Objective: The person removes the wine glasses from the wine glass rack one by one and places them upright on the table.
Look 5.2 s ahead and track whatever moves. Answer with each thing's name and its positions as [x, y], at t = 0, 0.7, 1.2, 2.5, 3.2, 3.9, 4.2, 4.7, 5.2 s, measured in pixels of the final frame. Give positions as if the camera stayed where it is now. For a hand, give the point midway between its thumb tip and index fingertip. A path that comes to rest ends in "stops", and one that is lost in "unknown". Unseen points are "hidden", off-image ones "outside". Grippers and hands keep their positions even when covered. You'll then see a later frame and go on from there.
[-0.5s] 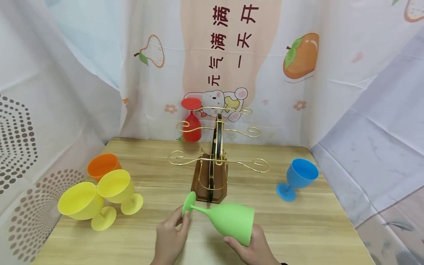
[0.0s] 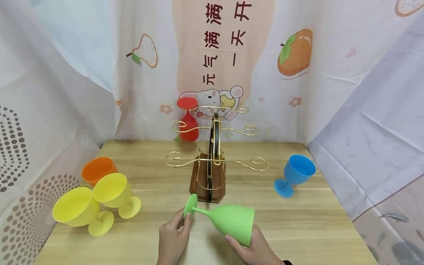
green plastic wine glass: [227, 221] [316, 200] [318, 202] [330, 203] stops
red plastic wine glass: [189, 123] [189, 123] [189, 123] [189, 123] [185, 126] [186, 134] [191, 129] [180, 125] [159, 142]
left hand: [193, 213] [173, 209] [172, 212] [178, 96] [193, 109] [190, 112] [198, 107] [182, 102] [152, 118]
right hand: [230, 232] [321, 213] [323, 213] [280, 202] [265, 212] [261, 214] [264, 215] [266, 217] [251, 219]

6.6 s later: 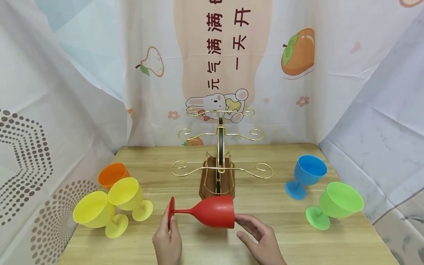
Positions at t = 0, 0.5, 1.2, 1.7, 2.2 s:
red plastic wine glass: [208, 211] [220, 217] [253, 207] [301, 193] [302, 195]
left hand: [174, 211] [186, 213] [208, 217] [198, 218] [196, 218]
right hand: [240, 226] [234, 228] [256, 222] [301, 205] [304, 210]

